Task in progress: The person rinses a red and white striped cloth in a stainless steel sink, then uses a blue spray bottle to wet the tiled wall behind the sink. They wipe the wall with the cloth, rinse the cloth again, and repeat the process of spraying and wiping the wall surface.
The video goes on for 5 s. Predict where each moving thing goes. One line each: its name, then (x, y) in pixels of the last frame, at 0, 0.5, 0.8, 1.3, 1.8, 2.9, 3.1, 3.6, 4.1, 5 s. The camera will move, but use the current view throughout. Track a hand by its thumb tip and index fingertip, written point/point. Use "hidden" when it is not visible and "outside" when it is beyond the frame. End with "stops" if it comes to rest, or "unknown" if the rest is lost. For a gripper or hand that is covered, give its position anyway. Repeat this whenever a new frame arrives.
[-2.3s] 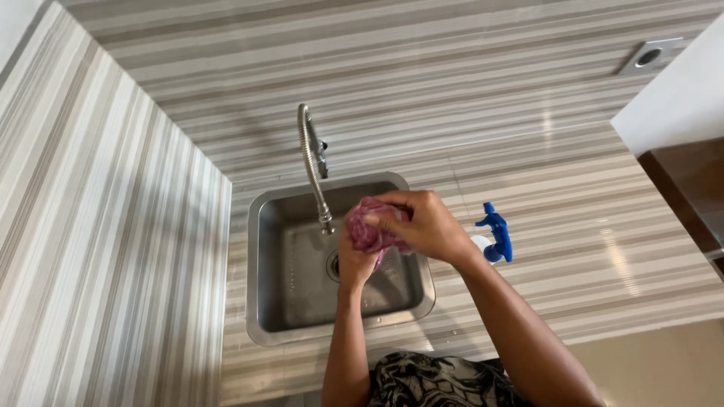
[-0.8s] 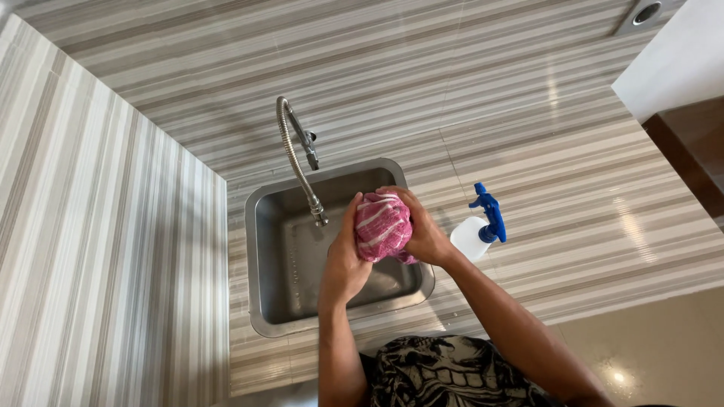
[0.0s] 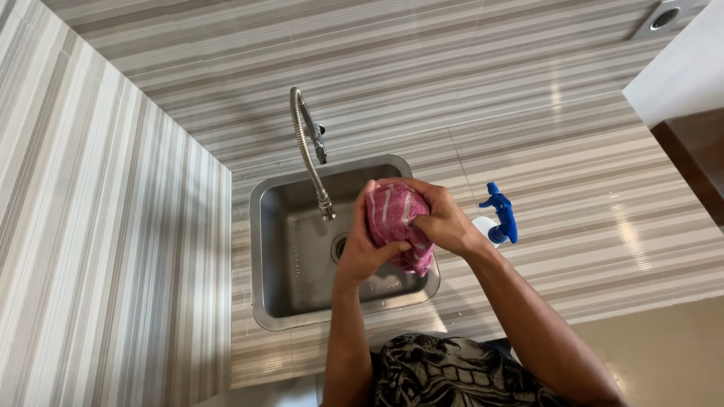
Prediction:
red and white striped cloth: (397, 222) (379, 193) (363, 208) (401, 220) (419, 251) (409, 259) (434, 277) (413, 255) (403, 252) (408, 267)
left hand: (408, 247)/(372, 186) (359, 207)/(355, 183) (336, 198)/(342, 178) (376, 222)/(345, 174) (391, 227)/(398, 204) (380, 227)/(420, 216) (402, 221)/(421, 215) (379, 205)/(382, 197) (371, 230)/(369, 223) (364, 212)/(375, 203)
right hand: (414, 220)/(386, 180) (420, 209)/(406, 175) (394, 242)/(414, 173) (406, 214)/(396, 199) (416, 233)/(396, 237) (413, 239)/(395, 231) (401, 253)/(393, 245) (379, 224)/(389, 225) (379, 231)/(391, 201) (372, 245)/(375, 239)

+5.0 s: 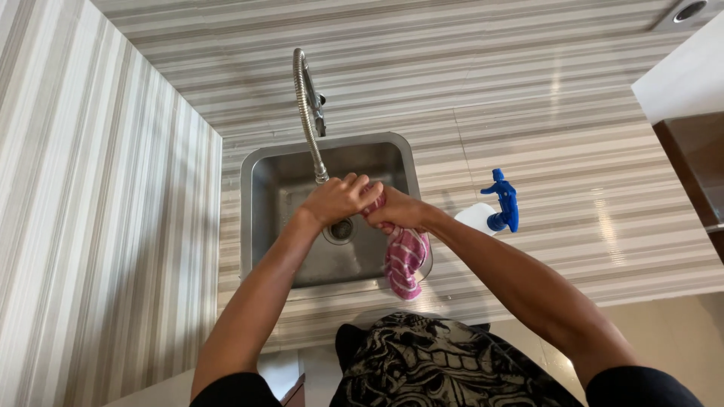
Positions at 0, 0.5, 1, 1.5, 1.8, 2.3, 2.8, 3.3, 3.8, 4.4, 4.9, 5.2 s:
red and white striped cloth: (404, 251) (388, 244) (385, 213) (394, 173) (404, 190) (408, 201) (408, 203) (389, 188) (415, 202) (430, 252) (434, 223) (379, 211)
left hand: (363, 193)/(375, 185) (359, 201)/(367, 188) (356, 188)/(354, 179) (381, 186)/(371, 173) (412, 218)/(402, 203) (412, 230)/(374, 184) (411, 195)/(394, 174) (358, 183)/(372, 165) (381, 193)/(374, 161) (386, 216)/(403, 200) (371, 219)/(374, 209) (374, 231)/(371, 209)
right hand: (370, 226)/(373, 221) (361, 218)/(371, 212) (375, 206)/(385, 180) (409, 176)/(419, 160) (443, 160)/(420, 164) (426, 148)/(423, 178) (424, 147)/(414, 153) (383, 214)/(408, 162) (408, 189)/(402, 185) (388, 234)/(389, 228) (378, 222)/(391, 203) (381, 223)/(386, 201)

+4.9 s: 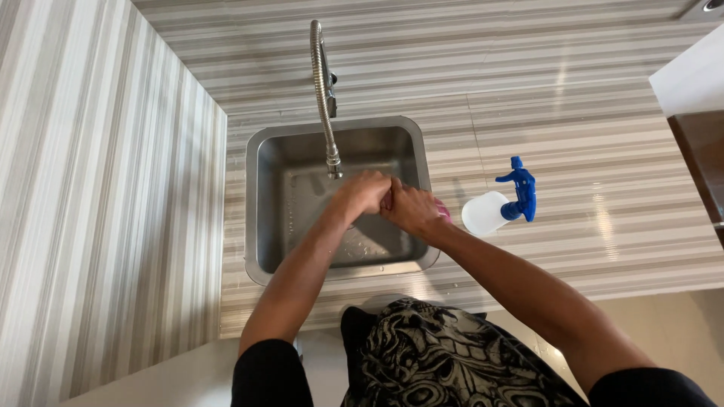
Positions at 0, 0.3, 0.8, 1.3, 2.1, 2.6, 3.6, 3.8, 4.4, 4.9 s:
red and white striped cloth: (439, 210) (384, 196) (420, 242) (412, 233) (376, 209) (395, 201) (443, 179) (443, 182) (422, 169) (424, 176)
left hand: (374, 204)/(378, 194) (378, 217)/(375, 194) (385, 192)/(398, 177) (380, 188)/(381, 185) (374, 231)/(371, 227) (401, 219)/(401, 211) (393, 197)/(377, 169) (394, 205)/(388, 167) (397, 174)/(391, 160) (391, 177)/(383, 168)
right hand: (382, 208)/(395, 188) (384, 209)/(391, 186) (383, 220)/(388, 217) (375, 201)/(392, 200) (378, 223)/(384, 194) (395, 212)/(399, 174) (484, 150)/(468, 150) (484, 146)/(465, 147) (451, 169)/(444, 136) (450, 165)/(449, 141)

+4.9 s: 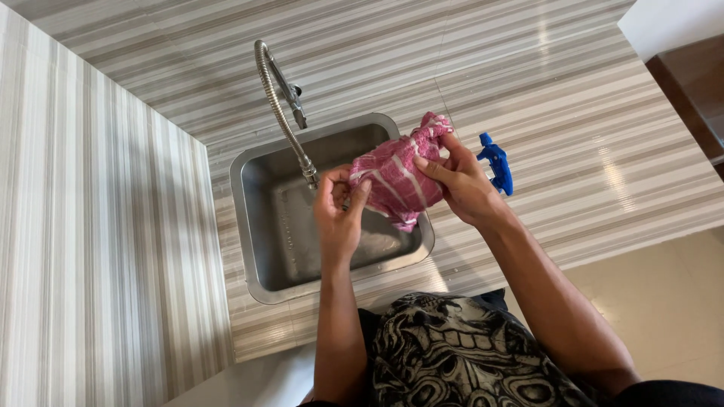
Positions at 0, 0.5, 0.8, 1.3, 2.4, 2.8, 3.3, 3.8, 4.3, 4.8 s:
red and white striped cloth: (398, 175) (423, 189) (418, 208) (414, 215) (399, 193) (373, 193) (391, 200) (411, 169) (325, 183) (304, 215)
left hand: (365, 183)/(356, 175) (340, 181)/(342, 186) (389, 193)/(377, 163) (407, 185)/(402, 173) (350, 152)/(351, 150) (363, 131)/(355, 123) (388, 151)/(382, 144) (356, 221)/(356, 201) (205, 163)/(197, 163) (115, 178)/(107, 176)
right hand: (422, 160)/(417, 135) (446, 146)/(427, 141) (425, 181)/(409, 173) (435, 183)/(422, 183) (413, 168)/(406, 157) (390, 214)/(385, 185) (404, 155)/(401, 142) (447, 55)/(439, 74) (423, 142)/(433, 135) (445, 208)/(432, 203)

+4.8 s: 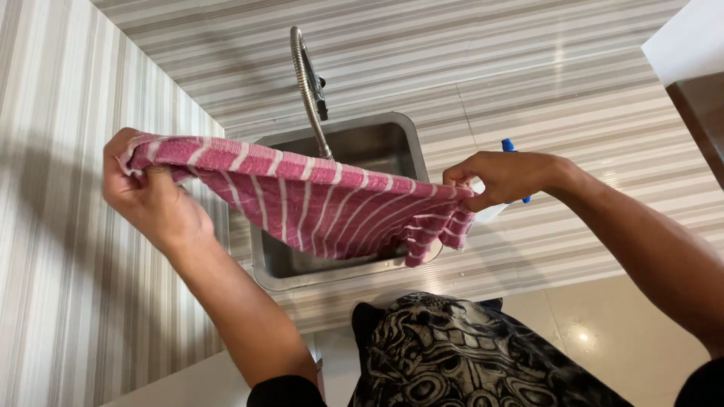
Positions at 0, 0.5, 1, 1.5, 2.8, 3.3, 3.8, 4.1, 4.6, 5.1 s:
red and white striped cloth: (328, 201) (342, 199) (411, 218) (420, 219) (430, 162) (391, 186) (378, 174) (352, 185) (354, 183) (390, 172)
left hand: (154, 144)/(148, 141) (220, 167)/(206, 149) (394, 199)/(399, 173) (429, 181)/(417, 155) (372, 197)/(359, 190) (340, 186)/(323, 177) (298, 129)/(287, 132) (322, 104)/(313, 110) (251, 107)/(247, 108) (290, 146)/(285, 135)
right hand: (464, 211)/(451, 206) (474, 150)/(473, 142) (441, 178)/(441, 163) (442, 201)/(446, 180) (480, 100)/(489, 91) (468, 107)/(472, 94) (437, 154)/(437, 141) (410, 184)/(415, 174) (422, 183)/(426, 174) (475, 116)/(470, 95)

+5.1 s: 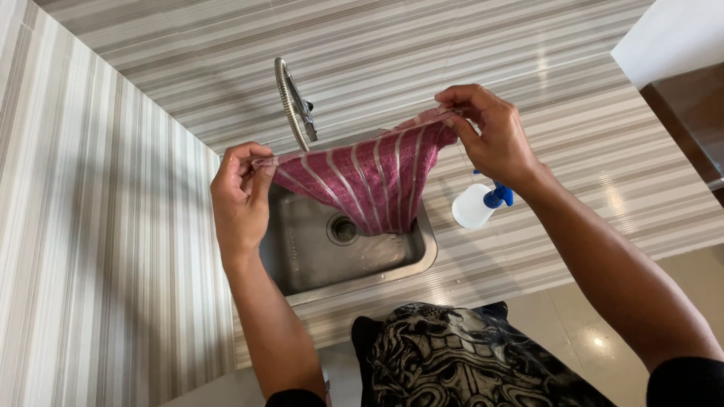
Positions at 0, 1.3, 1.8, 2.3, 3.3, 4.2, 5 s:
red and white striped cloth: (371, 179) (360, 177) (368, 156) (375, 174) (385, 163) (368, 166) (378, 195)
left hand: (272, 162)/(266, 152) (302, 173)/(264, 113) (287, 162)/(282, 133) (316, 145)/(303, 131) (299, 153)/(293, 150) (299, 158)/(302, 145) (319, 185)/(315, 164)
right hand: (448, 118)/(441, 98) (429, 130)/(422, 73) (446, 110)/(453, 84) (432, 109)/(436, 98) (438, 124)/(446, 104) (438, 137)/(441, 107) (436, 159)/(440, 114)

